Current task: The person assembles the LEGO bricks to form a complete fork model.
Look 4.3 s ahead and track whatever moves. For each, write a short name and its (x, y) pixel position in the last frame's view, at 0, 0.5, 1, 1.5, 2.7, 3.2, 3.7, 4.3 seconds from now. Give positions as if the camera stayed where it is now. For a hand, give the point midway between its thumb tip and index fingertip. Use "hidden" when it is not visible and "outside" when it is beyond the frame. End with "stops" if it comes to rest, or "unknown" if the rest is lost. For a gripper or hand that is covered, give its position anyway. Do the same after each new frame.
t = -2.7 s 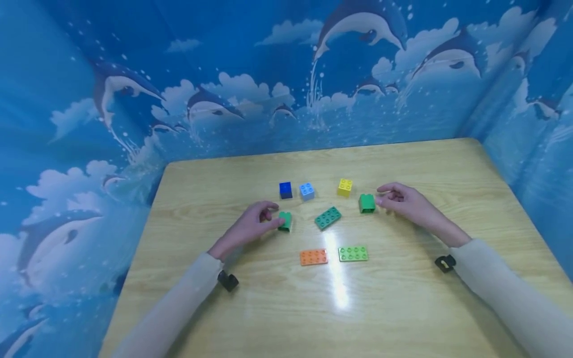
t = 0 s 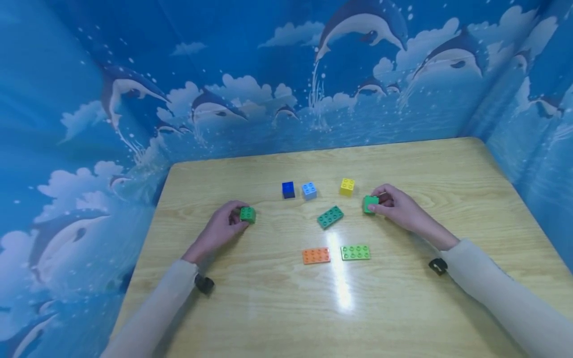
green square brick: (371, 204) (371, 208) (366, 208) (340, 205) (276, 215) (257, 212) (244, 210) (244, 210)
right hand: (370, 201) (370, 207) (366, 206) (343, 204) (276, 215) (258, 212) (245, 213) (244, 215)

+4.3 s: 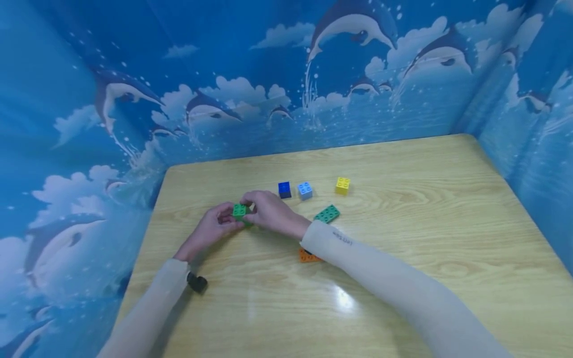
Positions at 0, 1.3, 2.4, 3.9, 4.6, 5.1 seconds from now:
left hand: (243, 217) (236, 227) (286, 247) (306, 257) stops
right hand: (240, 215) (266, 215) (338, 239) (344, 254) stops

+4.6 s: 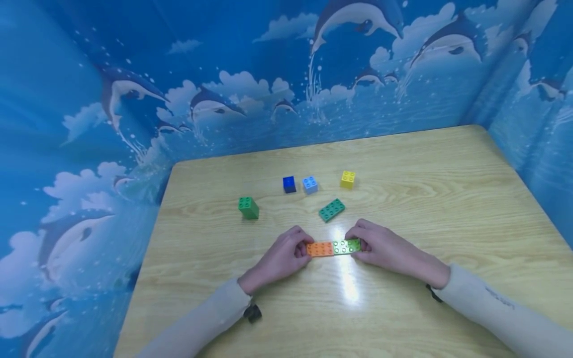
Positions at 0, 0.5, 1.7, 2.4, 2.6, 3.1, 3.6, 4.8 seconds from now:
yellow square brick: (347, 179) (347, 179) (347, 179) (348, 179) (347, 179) (351, 181) (355, 191) (358, 243)
right hand: (349, 247) (349, 248) (355, 191) (349, 178) (348, 179) (352, 181) (356, 191) (362, 244)

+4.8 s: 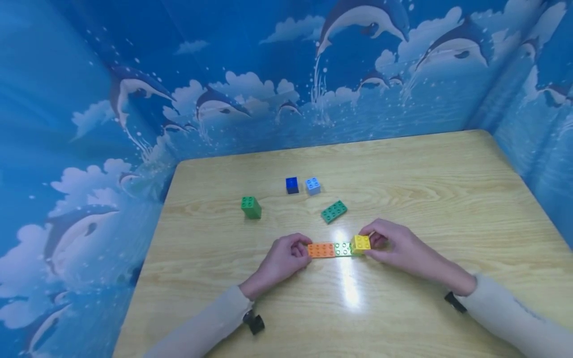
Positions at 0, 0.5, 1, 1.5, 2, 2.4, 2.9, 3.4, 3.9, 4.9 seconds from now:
right hand: (364, 246) (361, 248) (360, 248) (358, 248) (358, 247) (356, 241) (348, 208) (333, 192) (317, 182) (317, 187)

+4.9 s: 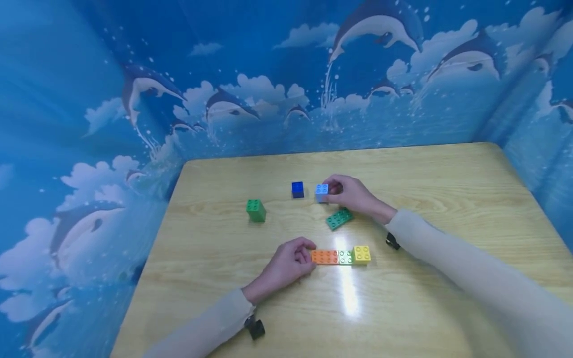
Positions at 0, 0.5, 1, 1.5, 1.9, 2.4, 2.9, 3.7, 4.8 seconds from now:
light blue square brick: (322, 193) (326, 197) (331, 199) (338, 208) (344, 224) (344, 240) (342, 250) stops
left hand: (317, 258) (316, 258) (316, 258) (315, 258) (315, 257) (315, 256) (315, 255) (316, 257) (303, 226)
right hand: (323, 193) (326, 195) (332, 198) (340, 208) (346, 225) (344, 243) (344, 252) stops

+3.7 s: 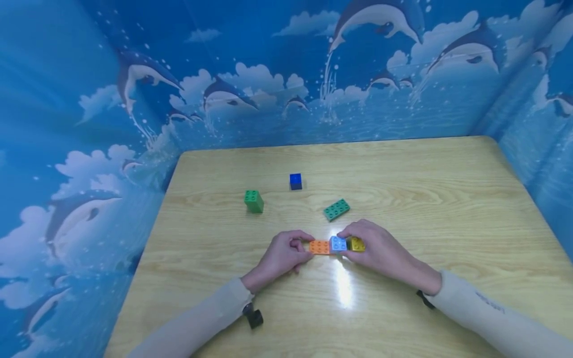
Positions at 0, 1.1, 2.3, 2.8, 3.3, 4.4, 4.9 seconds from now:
dark blue square brick: (295, 181) (295, 181) (295, 181) (296, 182) (300, 184) (301, 197) (303, 210)
left hand: (313, 248) (301, 218) (292, 182) (297, 180) (299, 184) (300, 196) (302, 208)

